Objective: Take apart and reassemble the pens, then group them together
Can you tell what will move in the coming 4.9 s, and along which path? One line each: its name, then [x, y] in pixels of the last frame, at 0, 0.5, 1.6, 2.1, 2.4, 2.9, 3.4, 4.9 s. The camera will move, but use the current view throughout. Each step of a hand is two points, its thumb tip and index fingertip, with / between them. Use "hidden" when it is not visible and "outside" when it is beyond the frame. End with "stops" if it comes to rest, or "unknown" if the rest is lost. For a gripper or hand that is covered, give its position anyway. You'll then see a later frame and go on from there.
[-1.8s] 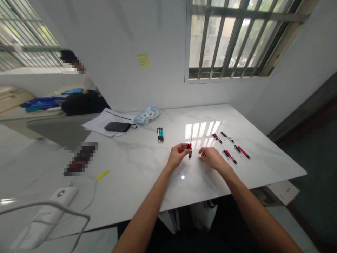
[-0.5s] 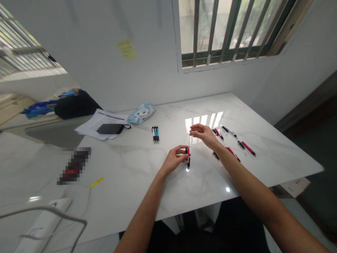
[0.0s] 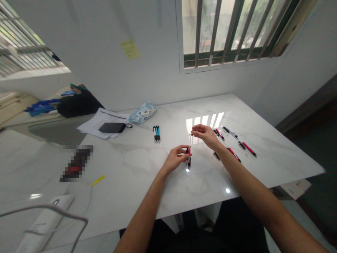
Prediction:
red pen barrel: [190, 157] [189, 156] [183, 146] [174, 146] [174, 147] [174, 147] [178, 149] [177, 149]
black pen grip section: [187, 152] [187, 152] [196, 130] [193, 135] [194, 135] [193, 138] [189, 144] [185, 144]
thin ink refill: [191, 139] [190, 142] [189, 138] [184, 140] [184, 140] [184, 141] hidden hidden
left hand: [192, 155]/[190, 149] [191, 155]/[190, 148] [184, 149]/[184, 146] [176, 147]/[178, 144] [176, 147]/[178, 144] [175, 148]/[178, 145] [180, 149]/[182, 148] [178, 149]/[180, 148]
right hand: [192, 134]/[193, 130] [191, 138]/[190, 133] [198, 128]/[198, 122] [191, 138]/[189, 132] [191, 137]/[189, 133] [191, 140]/[188, 136] [186, 145]/[184, 142] [189, 143]/[189, 139]

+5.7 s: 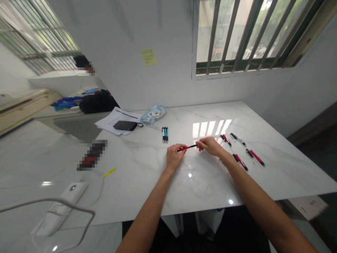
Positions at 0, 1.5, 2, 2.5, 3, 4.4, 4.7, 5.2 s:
red pen barrel: [184, 149] [185, 149] [185, 149] [183, 149] [181, 150] [182, 140] [174, 134] [169, 134]
black pen grip section: [193, 146] [193, 146] [194, 146] [193, 145] [190, 149] [188, 144] [178, 138] [175, 137]
left hand: [186, 150]/[187, 148] [188, 150]/[189, 149] [188, 150]/[188, 149] [187, 149]/[188, 150] [183, 151]/[187, 147] [167, 143]/[168, 141] [167, 143]/[169, 142] [168, 144]/[171, 143]
right hand: [196, 142]/[199, 149] [196, 146]/[197, 147] [196, 147]/[196, 145] [195, 146]/[194, 145] [192, 150]/[190, 151] [190, 145]/[188, 142] [179, 140]/[178, 135] [169, 141]/[172, 137]

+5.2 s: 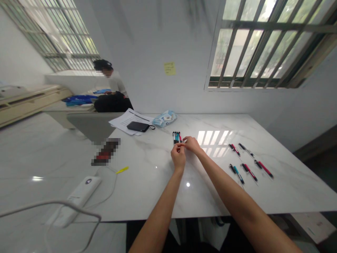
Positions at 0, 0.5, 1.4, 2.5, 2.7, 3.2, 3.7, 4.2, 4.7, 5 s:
black pen grip section: [232, 169] [225, 164] [213, 156] [210, 157] [211, 158] [212, 159] [212, 160] [212, 160] [213, 161] [214, 156]
left hand: [183, 146]/[185, 146] [191, 148]/[193, 147] [213, 159]/[210, 155] [211, 159]/[213, 157] [213, 160]/[215, 159] [213, 161]/[216, 160] [214, 161]/[216, 160] [214, 162]/[216, 161] [216, 163]/[216, 159] [216, 158]/[213, 152]
right hand: [181, 144]/[183, 141] [226, 162]/[219, 150] [212, 163]/[210, 150] [220, 159]/[220, 156] [219, 160]/[220, 157] [219, 160]/[219, 158] [219, 160]/[217, 161] [218, 160]/[218, 165] [220, 159]/[221, 168] [217, 160]/[218, 170]

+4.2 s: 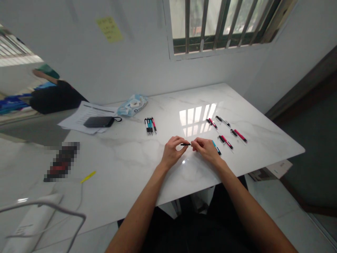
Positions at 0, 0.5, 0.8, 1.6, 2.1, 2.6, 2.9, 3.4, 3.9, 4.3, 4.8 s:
blue pen barrel: [217, 148] [217, 148] [217, 148] [213, 141] [188, 154] [184, 148] [185, 148] [188, 152] stops
thin ink refill: hidden hidden [214, 149] [214, 149] [214, 149] [214, 149] [214, 149] [214, 149] [214, 149] [214, 149] [224, 150]
left hand: [187, 146]/[190, 144] [189, 146]/[189, 143] [186, 143]/[185, 136] [186, 143]/[183, 137] [188, 145]/[186, 140] [184, 141]/[183, 137] [184, 142]/[183, 138] [190, 148]/[188, 137] stops
right hand: [192, 143]/[192, 148] [193, 141]/[196, 150] [190, 144]/[192, 153] [215, 149]/[207, 132] [193, 160]/[185, 139] [218, 154]/[215, 151] [215, 154]/[215, 154] [194, 144]/[195, 144] [207, 142]/[207, 141] [216, 151]/[215, 147] [223, 150]/[221, 140]

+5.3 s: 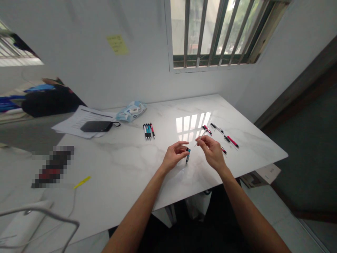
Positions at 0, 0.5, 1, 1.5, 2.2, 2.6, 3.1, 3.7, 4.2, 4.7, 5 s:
blue pen barrel: [188, 155] [187, 154] [185, 155] [184, 154] [183, 154] [183, 154] [183, 153] [182, 153] [185, 154] [185, 153] [177, 149]
black pen grip section: [187, 150] [185, 149] [182, 153] [181, 151] [181, 150] [180, 150] [180, 150] [180, 151] [181, 154] [183, 138] [187, 131]
thin ink refill: [194, 145] [188, 143] [184, 142] [183, 141] [183, 140] [183, 140] [183, 140] [181, 141] [180, 142] [181, 143] [172, 137]
left hand: [190, 153]/[189, 144] [189, 151]/[186, 142] [185, 150]/[184, 144] [184, 148]/[183, 144] [184, 148]/[183, 144] [184, 148]/[182, 145] [183, 147]/[182, 144] [182, 146]/[179, 142] [185, 149]/[176, 138] [184, 147]/[179, 138] [175, 141]/[173, 138]
right hand: [199, 140]/[197, 144] [196, 151]/[196, 145] [203, 151]/[199, 147] [203, 156]/[200, 156] [185, 134]/[185, 134] [185, 131]/[184, 130] [184, 132]/[184, 131] [183, 137]/[181, 135] [184, 144]/[180, 145] [184, 135]/[181, 138] [187, 126]/[184, 128]

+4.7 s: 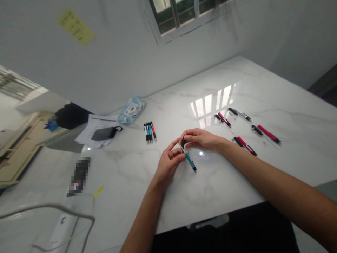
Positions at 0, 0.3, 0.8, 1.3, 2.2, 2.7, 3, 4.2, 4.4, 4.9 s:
blue pen barrel: [191, 162] [179, 157] [167, 151] [168, 151] [170, 151] [170, 152] [170, 152] [170, 151] stops
black pen grip section: [183, 143] [191, 129] [186, 131] [186, 130] [182, 137] [180, 142] [180, 143] stops
thin ink refill: [183, 148] [170, 142] [177, 140] [177, 140] [177, 144] hidden hidden hidden hidden hidden
left hand: [186, 155]/[182, 140] [174, 149]/[173, 142] [173, 148]/[175, 145] [173, 148]/[176, 145] [174, 148]/[173, 141] [176, 149]/[174, 142] [176, 149]/[174, 143] stops
right hand: [184, 140]/[182, 143] [189, 123]/[187, 125] [188, 134]/[182, 130] [188, 130]/[186, 125] [185, 137]/[185, 132] [184, 142]/[183, 137] [182, 141]/[184, 140] [184, 143]/[184, 142] [184, 144]/[184, 143] [184, 145]/[185, 145]

